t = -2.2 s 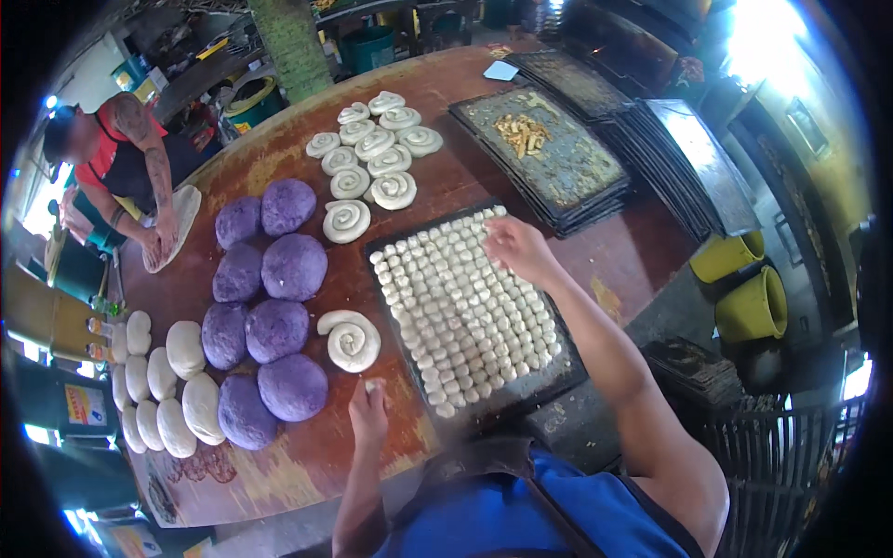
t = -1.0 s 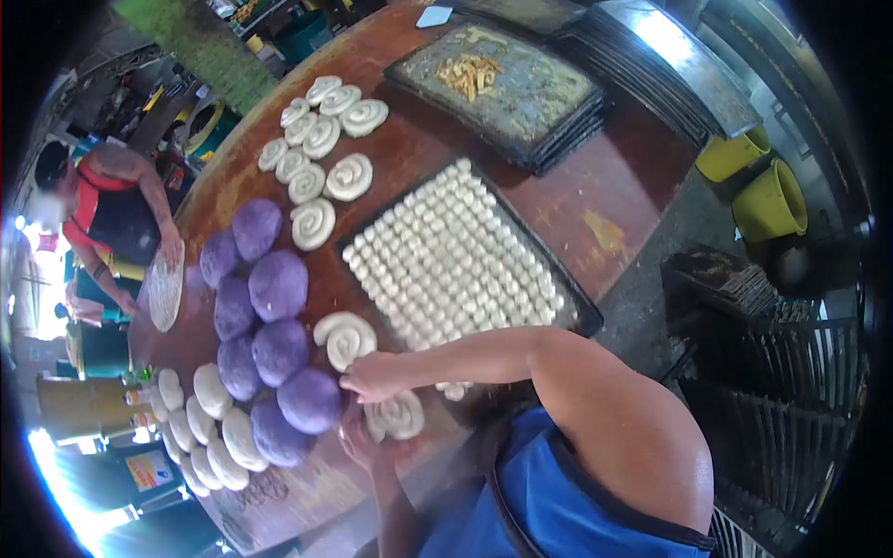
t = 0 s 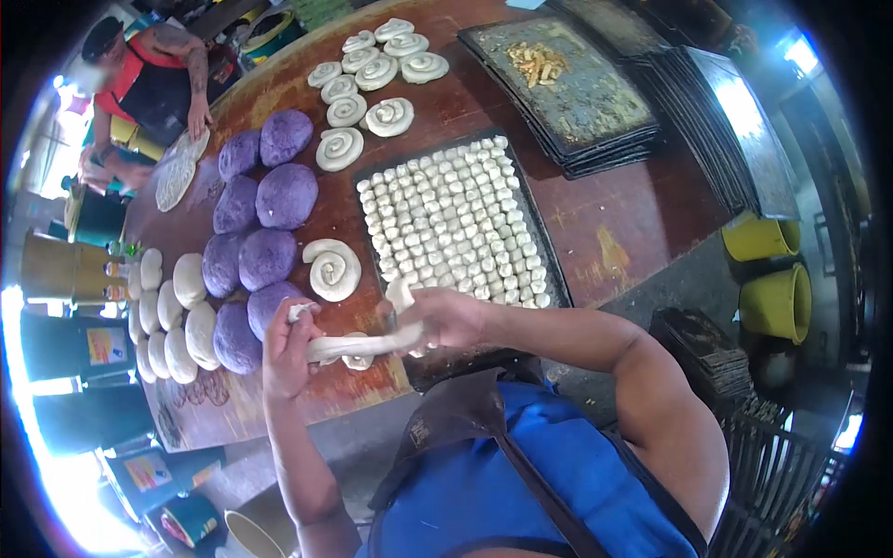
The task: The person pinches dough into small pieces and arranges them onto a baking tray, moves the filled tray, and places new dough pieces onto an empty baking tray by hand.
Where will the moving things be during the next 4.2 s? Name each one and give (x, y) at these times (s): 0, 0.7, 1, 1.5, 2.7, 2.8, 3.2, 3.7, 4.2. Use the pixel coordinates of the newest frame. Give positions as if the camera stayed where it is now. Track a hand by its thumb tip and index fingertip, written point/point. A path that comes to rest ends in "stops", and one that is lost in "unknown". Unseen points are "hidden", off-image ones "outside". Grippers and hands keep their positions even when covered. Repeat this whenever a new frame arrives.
coiled white dough rope: (356, 346) (360, 371) (329, 400) (343, 380) (362, 350) (368, 334) (369, 316) (364, 335) (390, 305)
left hand: (303, 311)/(314, 309) (407, 336)/(390, 300) (404, 384)/(412, 372) (417, 352)/(426, 356) (450, 341)/(457, 336) (401, 304)/(405, 303) (394, 286)/(407, 284) (451, 320)/(459, 307) (437, 304)/(437, 317)
right hand: (402, 322)/(384, 314) (401, 358)/(399, 343) (398, 391)/(384, 373) (410, 330)/(418, 320) (437, 315)/(445, 309) (461, 308)/(470, 307) (508, 212)/(519, 197) (454, 328)/(449, 311) (523, 227)/(530, 226)

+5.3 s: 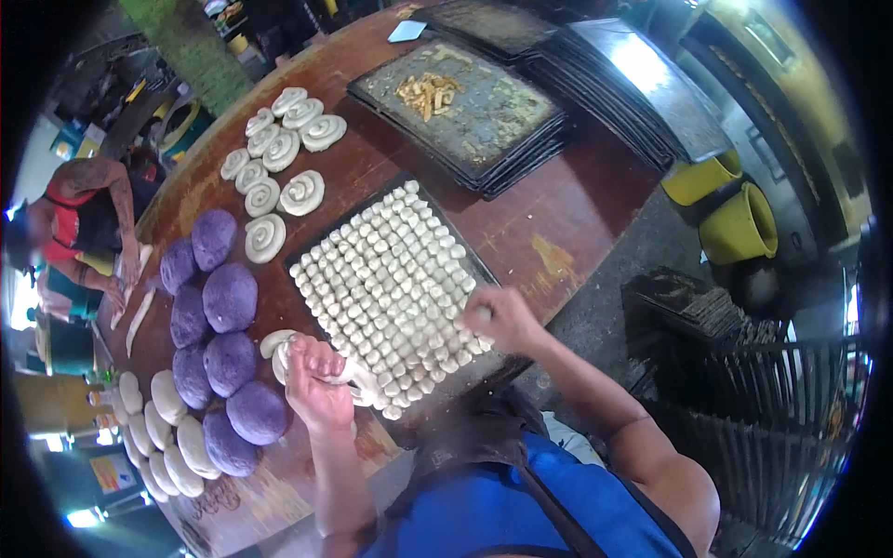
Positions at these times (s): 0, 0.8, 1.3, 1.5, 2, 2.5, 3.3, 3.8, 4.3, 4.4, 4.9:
coiled white dough rope: (352, 379) (343, 408) (348, 411) (345, 414) (353, 415) (356, 404) (360, 421) (375, 409) (363, 433) (366, 432) (361, 404)
left hand: (343, 357)/(348, 371) (423, 378)/(428, 369) (409, 364)/(412, 381) (383, 356)/(391, 356) (425, 380)/(436, 377) (412, 371)/(416, 376) (439, 399)/(450, 391) (435, 379)/(444, 385) (440, 411)/(444, 389) (437, 400)/(450, 393) (425, 369)/(428, 382)
right hand: (460, 319)/(465, 314) (417, 398)/(415, 376) (470, 291)/(476, 284) (463, 278)/(467, 260) (428, 399)/(426, 382) (479, 294)/(484, 287) (433, 402)/(435, 384) (482, 294)/(485, 288) (439, 418)/(432, 393) (441, 410)/(436, 390) (495, 311)/(503, 308)

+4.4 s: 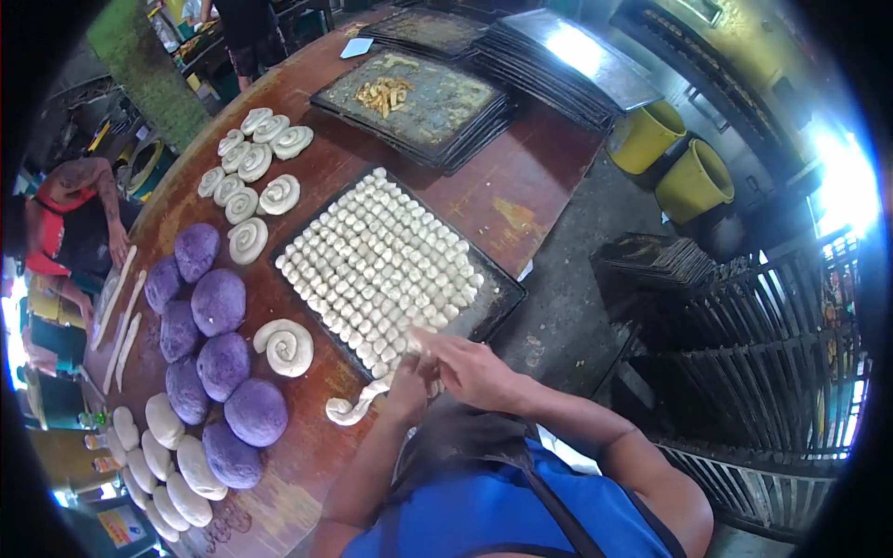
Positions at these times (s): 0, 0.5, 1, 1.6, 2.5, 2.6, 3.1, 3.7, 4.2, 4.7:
coiled white dough rope: (367, 395) (358, 360) (370, 383) (378, 353) (356, 386) (356, 384) (379, 359) (358, 401) (347, 410) (331, 342)
left hand: (430, 356)/(442, 348) (415, 319)/(419, 332) (445, 371)/(431, 338) (373, 319)/(388, 326) (417, 350)/(416, 340) (410, 345)/(415, 340) (435, 341)/(442, 338) (378, 360)/(374, 346) (401, 353)/(412, 348) (361, 325)/(368, 322)
right hand: (436, 352)/(428, 332) (471, 268)/(478, 266) (447, 387)/(435, 356) (472, 303)/(477, 302) (425, 354)/(423, 325) (417, 343)/(414, 319) (420, 320)/(422, 309) (455, 318)/(461, 291) (377, 351)/(380, 333) (375, 194)/(375, 182)

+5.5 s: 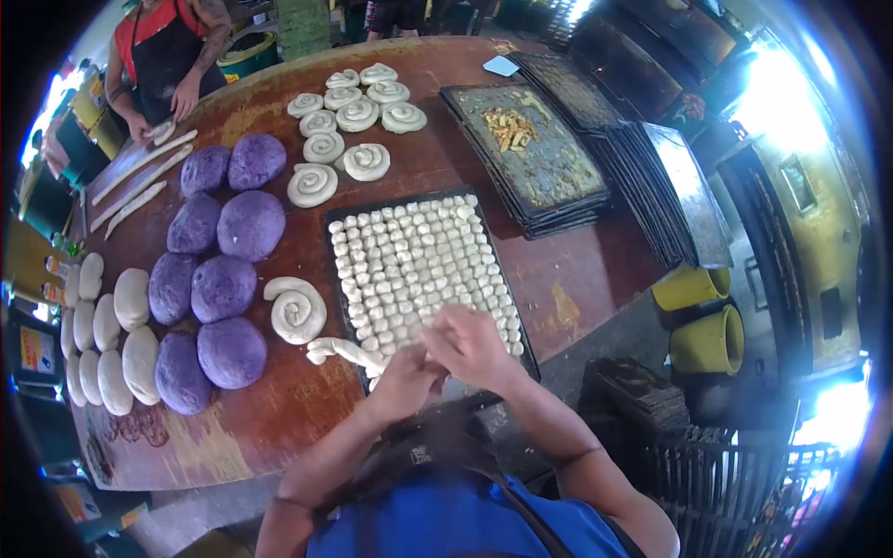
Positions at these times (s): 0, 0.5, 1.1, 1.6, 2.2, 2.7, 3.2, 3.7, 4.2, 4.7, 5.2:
coiled white dough rope: (352, 353) (389, 336) (368, 358) (377, 325) (369, 347) (389, 349) (373, 354) (367, 321) (403, 338) (408, 340) (431, 358)
left hand: (430, 366)/(444, 366) (381, 316)/(386, 307) (447, 359)/(454, 362) (407, 324)/(414, 328) (448, 353)/(453, 352) (447, 340)/(452, 353) (429, 363)/(431, 344) (387, 318)/(395, 333) (413, 347)/(413, 310) (444, 360)/(452, 360) (436, 357)/(439, 364)
right hand: (430, 341)/(438, 339) (465, 231)/(472, 214) (440, 331)/(445, 330) (470, 239)/(477, 225) (454, 346)/(453, 328) (477, 249)/(482, 242) (437, 360)/(434, 328) (469, 322)/(478, 324) (454, 328)/(462, 302) (441, 336)/(448, 330) (486, 276)/(487, 262)

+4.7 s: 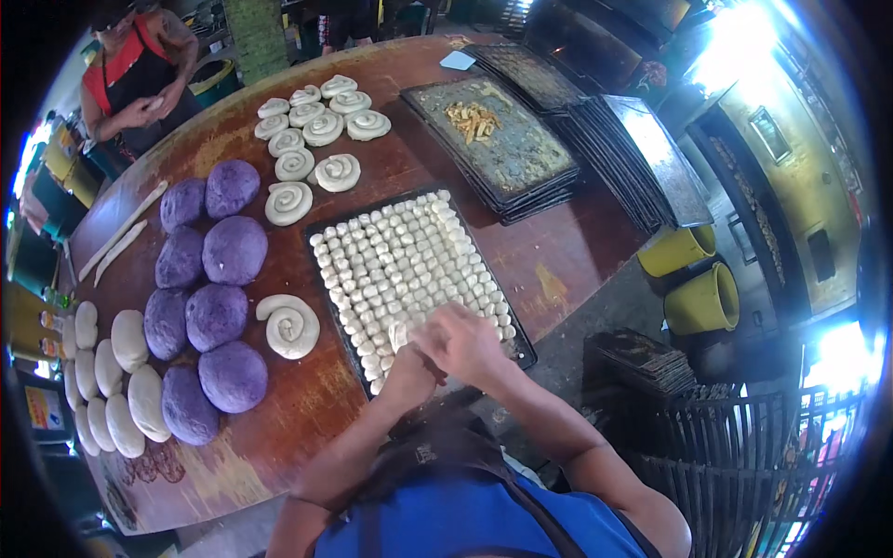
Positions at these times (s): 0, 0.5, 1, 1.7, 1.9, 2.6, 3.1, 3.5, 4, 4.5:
coiled white dough rope: (402, 338) (426, 352) (438, 346) (437, 397) (437, 371) (420, 367) (429, 359) (468, 358) (449, 357) (461, 395)
left hand: (440, 353)/(447, 351) (431, 350)/(435, 357) (443, 360)/(453, 349) (425, 361)/(429, 360) (439, 369)/(427, 325) (426, 343)/(435, 340) (437, 356)/(431, 332) (474, 362)/(484, 359) (454, 349)/(457, 355) (467, 390)/(469, 366)
right hand: (432, 329)/(438, 322) (469, 267)/(469, 254) (453, 350)/(448, 325) (471, 278)/(477, 264) (464, 351)/(464, 319) (479, 343)/(483, 338) (466, 341)/(470, 323) (482, 359)/(482, 340) (486, 298)/(491, 292) (465, 398)/(466, 364)

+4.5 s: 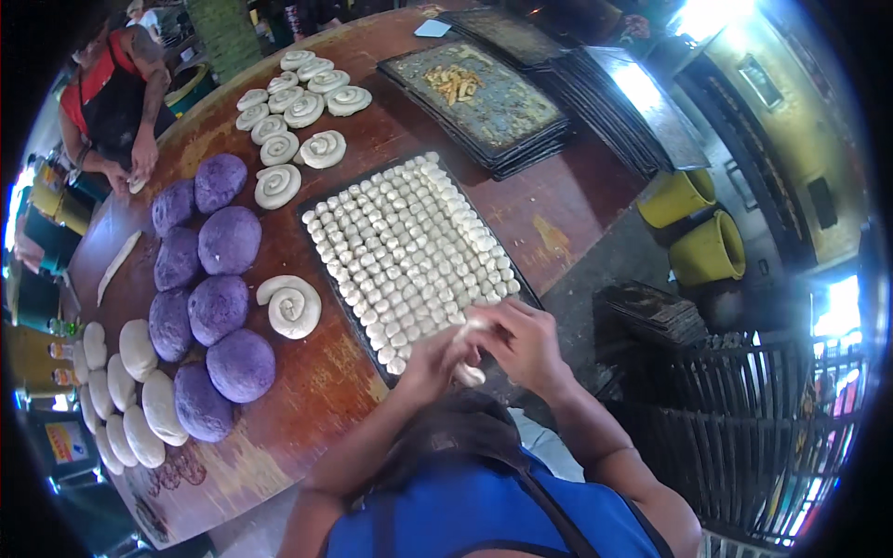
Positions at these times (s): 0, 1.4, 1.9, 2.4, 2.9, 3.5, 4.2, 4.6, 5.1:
coiled white dough rope: (467, 354) (482, 330) (464, 327) (476, 347) (441, 320) (427, 303) (410, 283) (438, 309) (471, 340)
left hand: (474, 349)/(474, 325) (489, 332)/(499, 337) (459, 319)/(464, 326) (482, 368)/(482, 335) (460, 319)/(462, 324) (483, 355)/(477, 314) (441, 298)/(450, 307) (433, 329)/(427, 304) (468, 353)/(473, 355)
right hand: (472, 357)/(469, 321) (498, 331)/(497, 310) (498, 273)/(505, 267) (489, 354)/(483, 325) (505, 319)/(516, 322) (493, 366)/(489, 333) (513, 306)/(516, 301) (495, 314)/(504, 291) (460, 345)/(468, 336)

